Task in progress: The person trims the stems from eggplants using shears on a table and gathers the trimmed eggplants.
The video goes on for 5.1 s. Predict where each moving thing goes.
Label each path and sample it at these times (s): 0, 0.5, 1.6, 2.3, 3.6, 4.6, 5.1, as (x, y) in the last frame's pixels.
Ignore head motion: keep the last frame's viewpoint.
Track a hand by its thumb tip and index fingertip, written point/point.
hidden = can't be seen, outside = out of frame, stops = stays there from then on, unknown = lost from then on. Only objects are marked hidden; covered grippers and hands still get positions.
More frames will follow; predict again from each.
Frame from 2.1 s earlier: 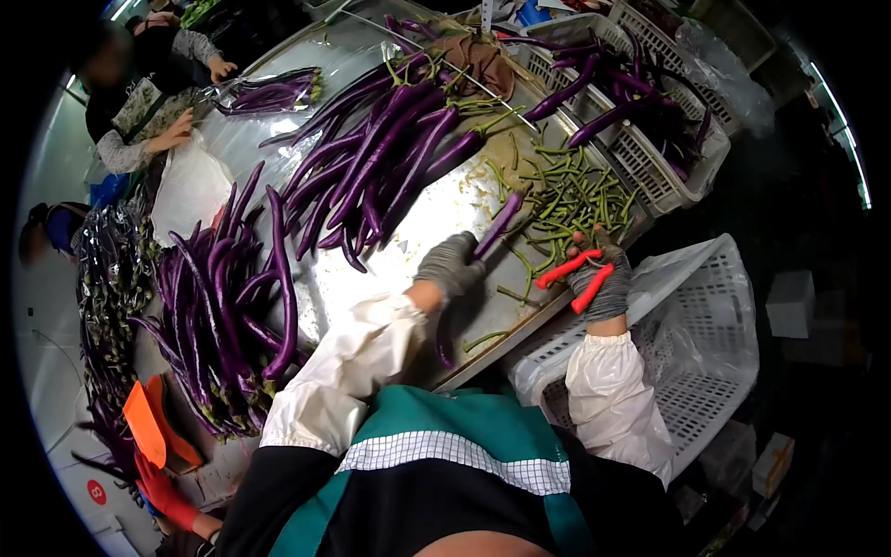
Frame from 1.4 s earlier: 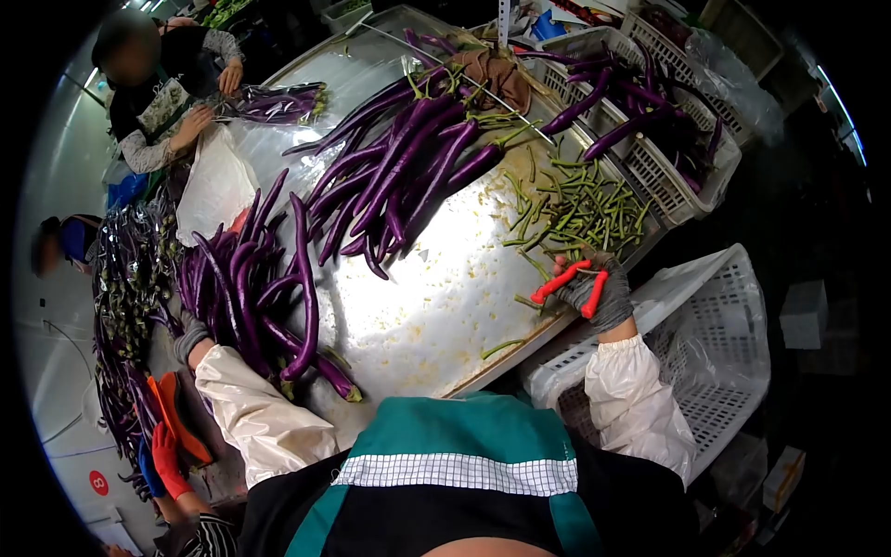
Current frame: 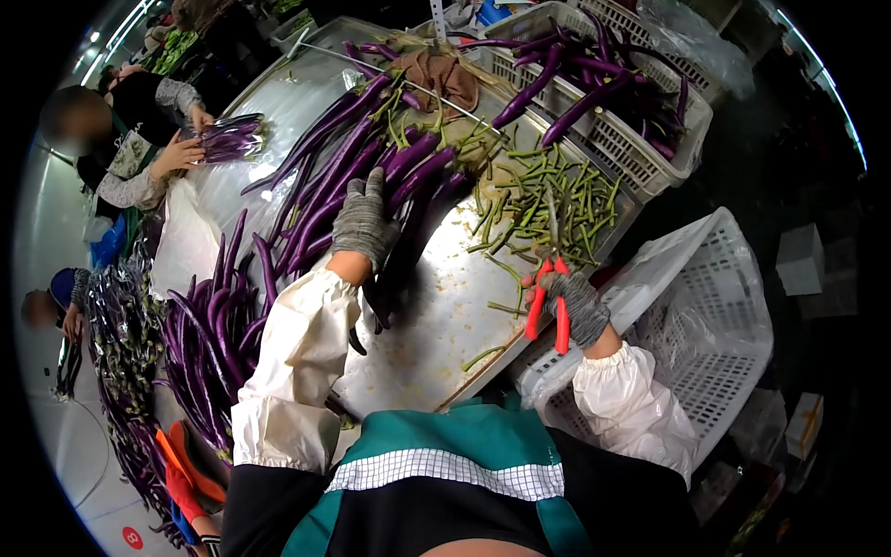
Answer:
red-handled shears: (554, 265) (537, 280) (534, 281) (527, 284) (567, 274) (572, 272) (557, 275)
pair of purple eggplants: (404, 212) (413, 231) (412, 254) (421, 269) (444, 339) stops
bunch of purple eggplants: (390, 171) (390, 171) (390, 171) (390, 171) (390, 171) (421, 214) (440, 243)
left hand: (394, 212)/(375, 169) (386, 258)/(382, 206) (387, 277)/(389, 230) (396, 285)/(411, 242) (446, 270)/(439, 245) (433, 215)/(421, 166) (445, 252)/(436, 200)
right hand: (545, 276)/(536, 260) (524, 296)/(522, 289) (523, 296)/(514, 282) (511, 302)/(515, 278) (565, 265)/(551, 261) (566, 265)/(555, 261) (543, 277)/(539, 272)

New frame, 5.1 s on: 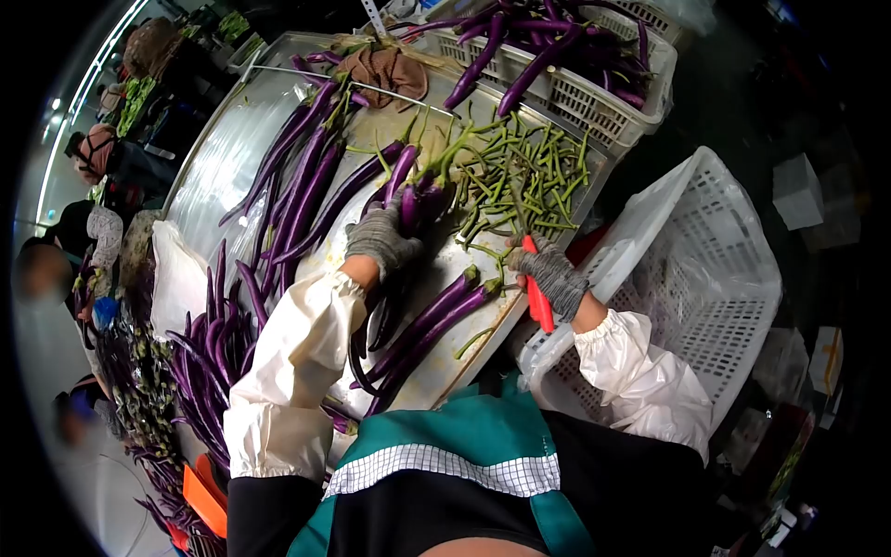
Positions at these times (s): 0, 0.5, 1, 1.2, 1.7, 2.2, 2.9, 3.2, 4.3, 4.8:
red-handled shears: (529, 248) (515, 255) (515, 256) (512, 248) (510, 250) (525, 251) (519, 244) (519, 246) (515, 229) (519, 234)
bunch of purple eggplants: (401, 237) (408, 236) (424, 240) (433, 245) (433, 250) (423, 249) stops
left hand: (413, 245)/(395, 195) (428, 251)/(404, 204) (442, 261)/(432, 206) (458, 267)/(443, 213) (447, 267)/(438, 216) (431, 256)/(416, 212) stops
right hand: (513, 253)/(510, 248) (505, 267)/(523, 235) (506, 267)/(525, 250) (501, 262)/(522, 246) (502, 264)/(520, 255) (518, 271)/(539, 256) (517, 260)/(530, 240) (521, 263)/(530, 243) (504, 244)/(511, 250) (516, 246)/(531, 248)

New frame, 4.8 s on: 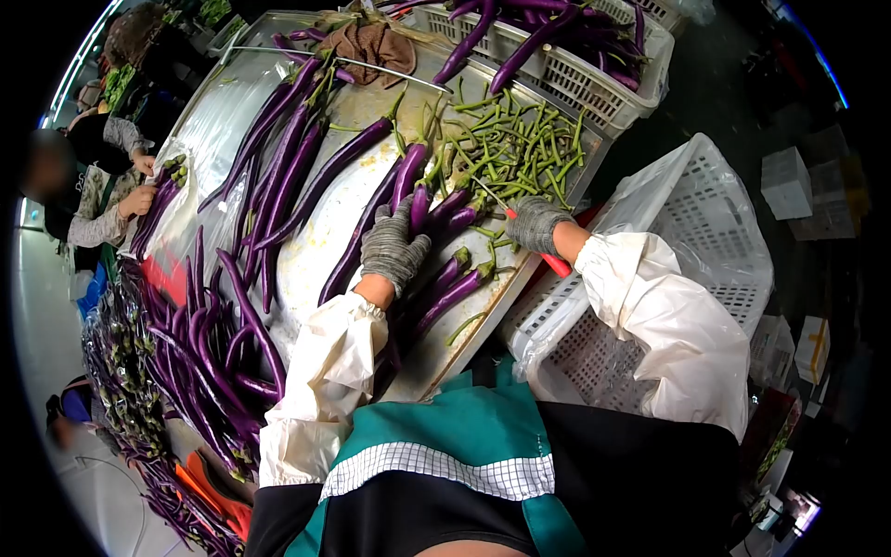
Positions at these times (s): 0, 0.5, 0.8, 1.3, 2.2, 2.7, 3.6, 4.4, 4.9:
red-handled shears: (512, 214) (520, 213) (533, 233) (511, 247) (497, 229) (533, 211) (521, 202) (524, 219) (516, 229)
bunch of purple eggplants: (416, 231) (423, 236) (420, 238) (415, 242) (417, 241) (420, 240) (408, 245) (395, 247) (397, 249)
left hand: (424, 241)/(406, 195) (430, 249)/(421, 204) (432, 251)/(424, 207) (430, 248)/(417, 208) (432, 253)/(421, 215) (433, 259)/(427, 220) (426, 256)/(417, 212) (410, 245)/(400, 215) (417, 247)/(405, 215)
right hand: (509, 227)/(524, 230) (523, 235)/(534, 239) (534, 250)/(531, 258) (513, 271)/(506, 275) (484, 253)/(487, 253) (527, 220)/(522, 232) (509, 216)/(512, 227) (521, 241)/(531, 243) (514, 247)/(532, 247)

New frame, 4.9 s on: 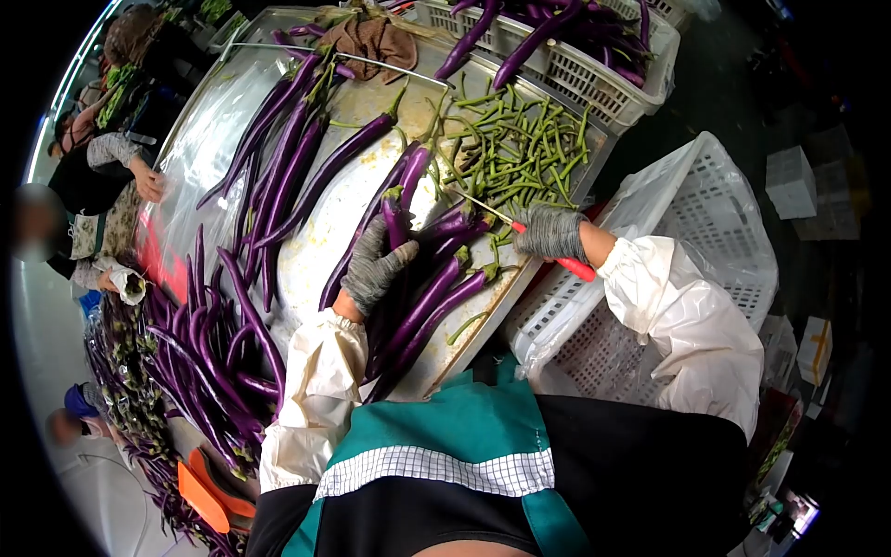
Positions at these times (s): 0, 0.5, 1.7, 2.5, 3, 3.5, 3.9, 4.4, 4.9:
red-handled shears: (519, 228) (546, 210) (503, 188) (496, 194) (525, 185) (521, 189) (517, 210) (494, 203) (486, 203)
bunch of purple eggplants: (398, 248) (425, 262) stops
long curved purple eggplant: (324, 173) (324, 173) (324, 173) (324, 173) (340, 158) (345, 149) (322, 184) (335, 214) (328, 220)
left hand: (418, 247)/(405, 214) (425, 227)/(409, 183) (379, 244)/(373, 217) (387, 247)/(380, 230) (328, 179)/(321, 161) (336, 168)/(333, 149) (322, 187)/(324, 165) (347, 213)/(356, 191) (345, 213)/(352, 194)
right hand: (517, 247)/(536, 246) (536, 210)/(526, 212) (485, 201)/(492, 203) (488, 210)/(494, 200) (513, 186)/(501, 191) (513, 172)/(508, 189) (501, 230)/(502, 200) (477, 221)/(480, 190) (480, 220)/(482, 204)

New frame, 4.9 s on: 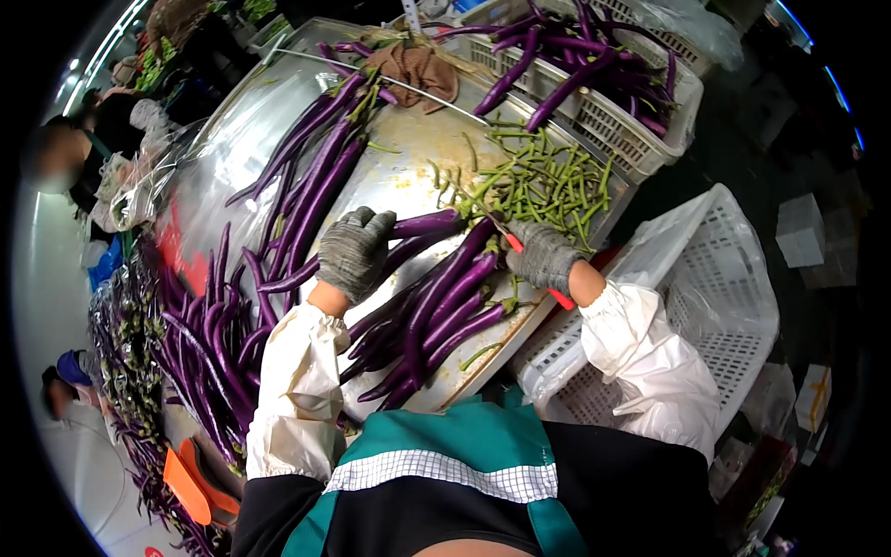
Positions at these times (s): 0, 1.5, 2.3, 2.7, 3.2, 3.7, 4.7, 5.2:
red-handled shears: (512, 241) (500, 228) (512, 230) (529, 225) (507, 245) (501, 255) (499, 245) (522, 231)
long curved purple eggplant: (365, 240) (368, 273) stops
long purple eggplant: (320, 199) (351, 232) (373, 254) (391, 301) stops
thick purple eggplant: hidden (320, 192) (320, 192) (319, 188) (320, 217) (325, 222) (370, 243) (384, 251)
curved purple eggplant: hidden hidden (300, 185) (309, 180) (331, 193) (339, 191) stops
left hand: (381, 235)/(391, 218) (355, 237)/(355, 225) (378, 262)/(381, 253) (337, 192)/(316, 171) (331, 229)/(322, 205) (335, 235)/(335, 222) (367, 262)/(373, 239) (357, 226)/(359, 212)
right hand: (505, 256)/(508, 241) (483, 245)/(478, 237) (495, 243)/(493, 243) (516, 233)/(508, 230) (498, 259)/(489, 262) (492, 270)/(487, 274) (483, 256)/(489, 263) (504, 239)/(501, 242)

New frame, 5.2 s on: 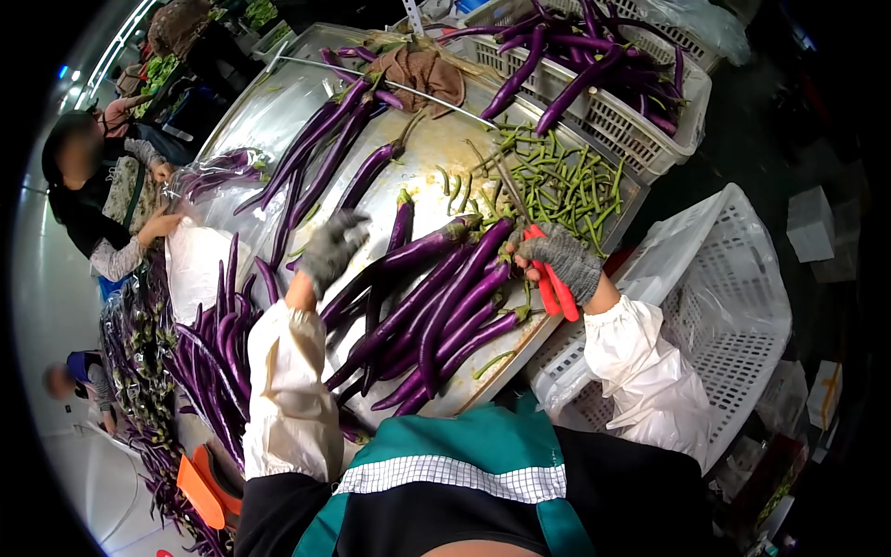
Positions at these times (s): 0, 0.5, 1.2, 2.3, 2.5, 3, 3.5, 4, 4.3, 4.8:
curved purple eggplant: (347, 202) (350, 193) (375, 240) (394, 268) stops
long straight purple eggplant: (327, 166) (327, 166) (327, 166) (339, 175) (332, 178) (364, 223) (397, 251) (394, 252) (394, 253) (394, 290)
left hand: (367, 236)/(369, 221) (360, 202)/(352, 180) (380, 255)/(379, 223) (343, 190)/(331, 178) (338, 192)/(327, 179) (352, 262)/(351, 238) (370, 291)/(377, 262) (370, 292)/(376, 264) (368, 294)/(373, 269) (348, 261)/(346, 244)

